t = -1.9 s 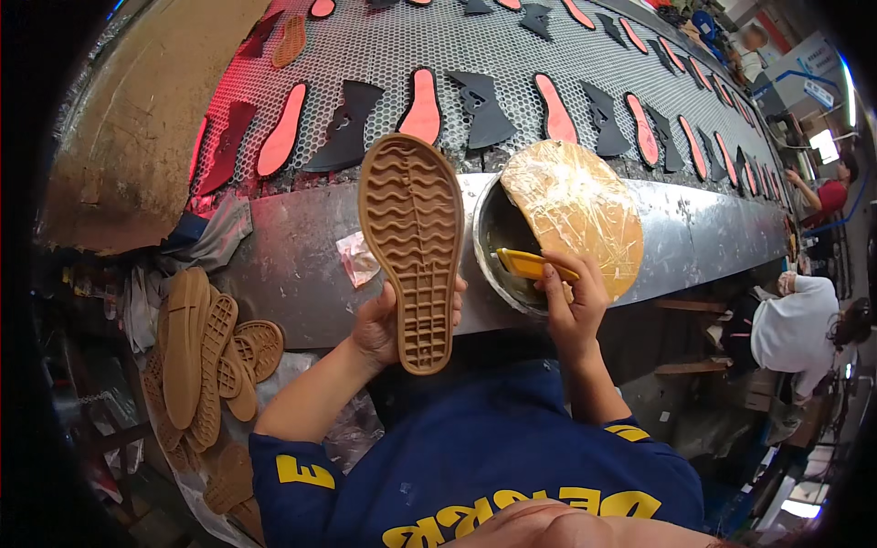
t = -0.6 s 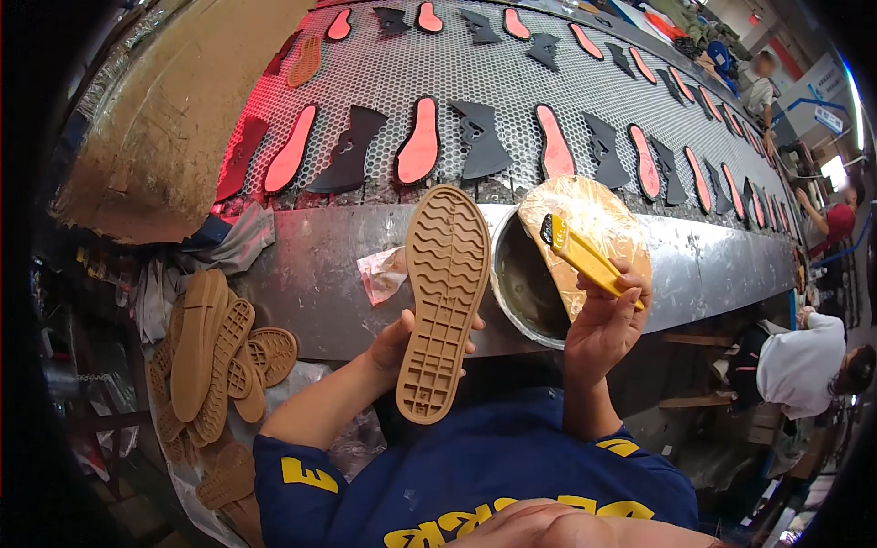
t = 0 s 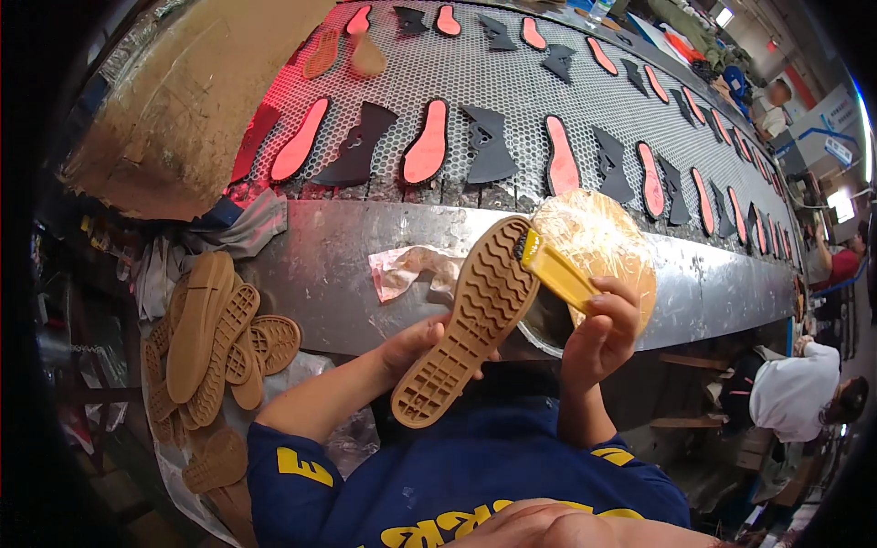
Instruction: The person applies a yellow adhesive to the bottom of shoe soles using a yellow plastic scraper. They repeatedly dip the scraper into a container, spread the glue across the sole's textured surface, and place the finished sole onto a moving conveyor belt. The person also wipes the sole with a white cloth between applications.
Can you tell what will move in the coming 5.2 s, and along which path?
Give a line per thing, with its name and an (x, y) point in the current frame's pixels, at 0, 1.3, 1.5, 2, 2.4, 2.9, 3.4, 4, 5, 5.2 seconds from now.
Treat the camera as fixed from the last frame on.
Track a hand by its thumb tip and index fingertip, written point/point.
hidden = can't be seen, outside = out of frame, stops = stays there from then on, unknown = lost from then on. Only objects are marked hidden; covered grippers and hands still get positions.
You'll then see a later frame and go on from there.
yellow plastic glue brush: (559, 273) (475, 341) (460, 357) (448, 379) (448, 377) (431, 363) (420, 347) (484, 290) (468, 300) (456, 303)
tan rubber shoe sole: (469, 321) (453, 318) (446, 313) (438, 304) (435, 303) (426, 306) (416, 307) (381, 308) (361, 334) (364, 337)
left hand: (438, 328)/(492, 321) (413, 312)/(480, 323) (411, 301)/(477, 310) (404, 286)/(467, 294) (401, 277)/(462, 289) (396, 276)/(453, 295) (389, 272)/(446, 293) (416, 346)/(420, 284) (408, 338)/(392, 269) (411, 339)/(398, 277)
right hand: (602, 319)/(598, 302) (505, 389)/(513, 364) (490, 404)/(499, 377) (485, 422)/(487, 391) (496, 409)/(490, 388) (489, 338)/(475, 342) (468, 313)/(458, 319) (503, 293)/(498, 282) (483, 352)/(493, 314) (457, 352)/(473, 317)

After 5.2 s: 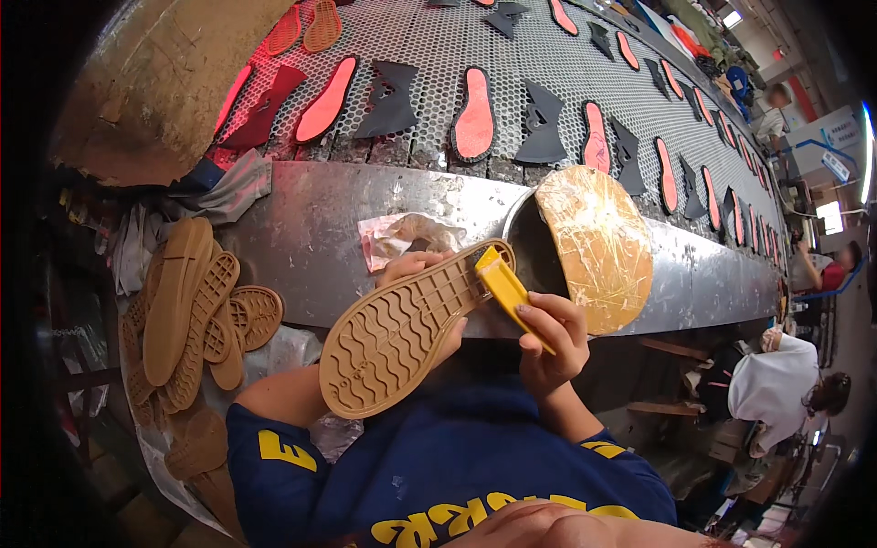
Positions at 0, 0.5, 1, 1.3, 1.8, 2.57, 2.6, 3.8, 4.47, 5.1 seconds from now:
yellow plastic glue brush: (508, 292) (434, 326) (380, 351) (369, 365) (370, 377) (535, 238) (539, 235) (449, 376) (639, 286) (625, 285)
tan rubber shoe sole: (411, 325) (414, 319) (425, 303) (424, 301) (426, 298) (448, 288) (449, 288) (471, 276) (461, 1) (452, 18)
tan rubber shoe sole: (177, 300) (177, 300) (177, 300) (177, 300) (177, 300) (177, 300) (177, 300) (177, 300) (177, 300) (205, 298)
left hand: (457, 325)/(449, 264) (457, 328)/(433, 263) (465, 309)/(462, 254) (465, 304)/(474, 269) (464, 301)/(467, 260) (428, 259)/(495, 287) (430, 258)/(495, 285) (461, 247)/(512, 254) (418, 18)/(444, 32) (224, 310)/(177, 286)
right hand: (510, 342)/(524, 306) (446, 404)/(452, 355) (400, 431)/(400, 386) (404, 449)/(398, 398) (418, 443)/(413, 409) (562, 266)/(565, 257) (563, 263)/(565, 254) (487, 367)/(484, 368) (665, 298)/(666, 287) (649, 295)/(649, 283)

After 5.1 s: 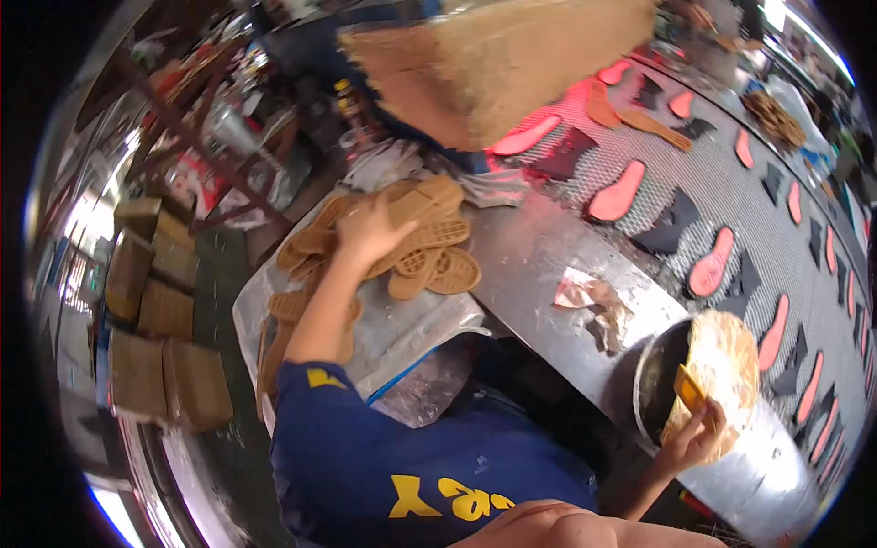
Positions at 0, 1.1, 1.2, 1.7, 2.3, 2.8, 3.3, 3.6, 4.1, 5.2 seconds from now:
yellow plastic glue brush: (691, 392) (671, 398) (676, 397) (723, 401) (693, 371) (675, 373) (613, 398) (583, 410) (596, 419) (677, 408)
tan rubber shoe sole: (408, 212) (564, 279) (565, 269) (625, 333) (638, 383) (638, 375) (630, 350) (623, 339) (624, 356) (582, 369)
left hand: (414, 229)/(391, 193) (562, 256)/(548, 220) (573, 260)/(551, 217) (610, 335)/(635, 351) (611, 388)/(637, 386) (608, 377)/(638, 372) (603, 318)/(639, 347) (594, 297)/(639, 338) (607, 304)/(646, 341) (602, 403)/(637, 349)
right hand: (704, 411)/(709, 402) (684, 405)/(684, 398) (695, 411)/(694, 400) (723, 449)/(726, 430) (663, 417)/(684, 396) (652, 416)/(671, 401) (592, 434)/(618, 418) (564, 451)/(590, 431) (627, 441)/(615, 436) (695, 418)/(691, 414)

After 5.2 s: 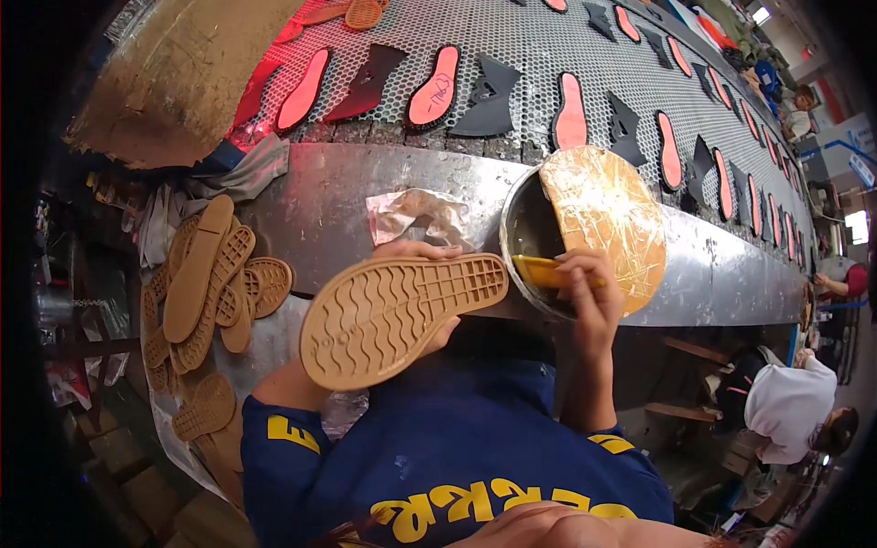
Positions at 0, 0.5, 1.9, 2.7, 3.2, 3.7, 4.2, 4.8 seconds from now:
yellow plastic glue brush: (548, 273) (533, 270) (412, 369) (518, 292) (502, 254) (457, 345) (489, 344) (669, 304)
tan rubber shoe sole: (400, 312) (415, 320) (243, 479) (349, 322) (515, 315) (492, 313) (520, 316) outside
left hand: (453, 327)/(445, 252) (455, 317)/(452, 248) (442, 304)/(464, 261) (452, 306)/(473, 257) (438, 253)/(499, 258) (448, 226)/(511, 232) (456, 221)/(515, 228) (514, 13)/(529, 23)
right hand: (577, 271)/(569, 270) (550, 326)/(548, 286) (444, 460)/(443, 405) (538, 345)/(566, 334) (531, 288)/(530, 280) (496, 346)/(489, 347) (526, 333)/(517, 328) (703, 315)/(696, 304)

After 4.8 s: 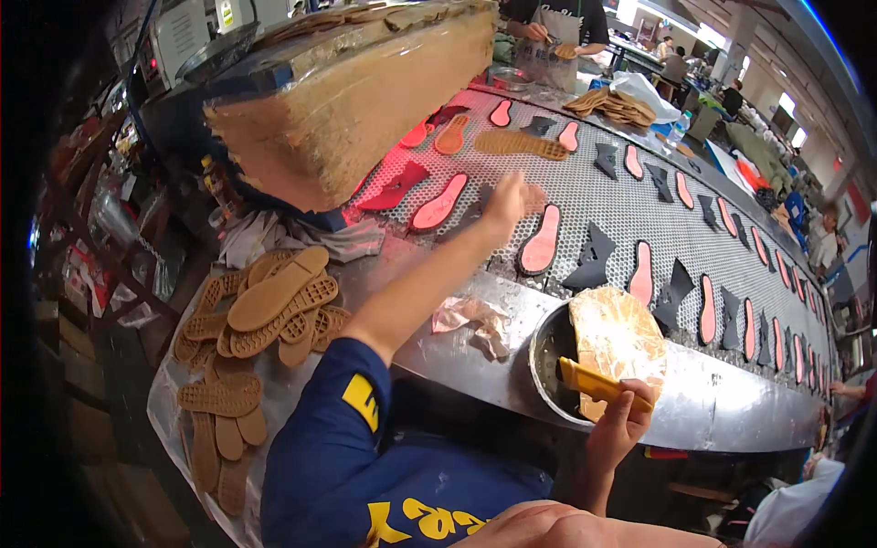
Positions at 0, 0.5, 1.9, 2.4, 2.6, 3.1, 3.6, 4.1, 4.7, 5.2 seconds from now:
yellow plastic glue brush: (598, 384) (555, 376) (579, 375) (555, 354) (554, 351) (530, 359) (473, 399) (562, 360) (578, 383) (485, 393)
tan rubber shoe sole: (521, 144) (479, 156) (479, 156) (479, 156) (479, 156) (479, 156) (479, 156) (479, 156) hidden hidden
tan rubber shoe sole: (277, 288) (285, 284) (454, 314) (503, 379) (506, 381) (505, 383) (493, 359) (481, 346) stops
left hand: (516, 170)/(529, 176) (294, 297)/(266, 264) (428, 335)/(444, 322) (460, 381)/(493, 377) (462, 384)/(495, 379) (463, 385)/(492, 378) (456, 365)/(489, 350) (441, 349)/(478, 335) stops
right hand: (629, 393)/(625, 386) (568, 380)/(562, 373) (610, 395)/(601, 378) (543, 408)/(555, 383) (540, 398)/(554, 374) (519, 402)/(535, 382) (476, 439)/(487, 416) (587, 389)/(579, 380) (611, 382)/(601, 375) (513, 422)/(520, 406)

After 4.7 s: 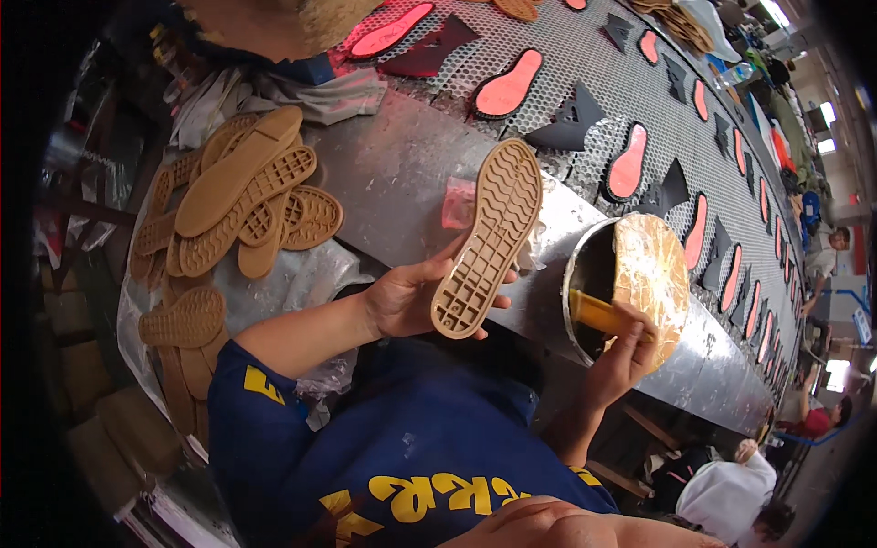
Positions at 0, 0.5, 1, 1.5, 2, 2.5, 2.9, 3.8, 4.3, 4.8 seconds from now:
yellow plastic glue brush: (600, 314) (512, 333) (502, 335) (502, 337) (507, 334) (508, 331) (528, 323) (583, 332) (487, 313) (470, 311)
tan rubber shoe sole: (489, 238) (493, 242) (493, 247) (491, 249) (491, 255) (494, 268) (495, 277) (392, 294) (408, 325) (408, 323)
left hand: (452, 261)/(495, 231) (461, 268)/(500, 233) (460, 273)/(504, 236) (460, 267)/(503, 239) (461, 266)/(505, 239) (463, 273)/(504, 250) (459, 278)/(502, 260) (472, 324)/(469, 265) (490, 314)/(472, 267) (491, 310)/(458, 263)
right hand: (637, 325)/(627, 312) (550, 385)/(551, 353) (546, 382)/(545, 355) (548, 385)/(545, 358) (569, 353)/(558, 338) (570, 325)/(559, 314) (604, 334)/(597, 322) (617, 379)/(603, 348) (485, 367)/(503, 332) (480, 374)/(497, 333)

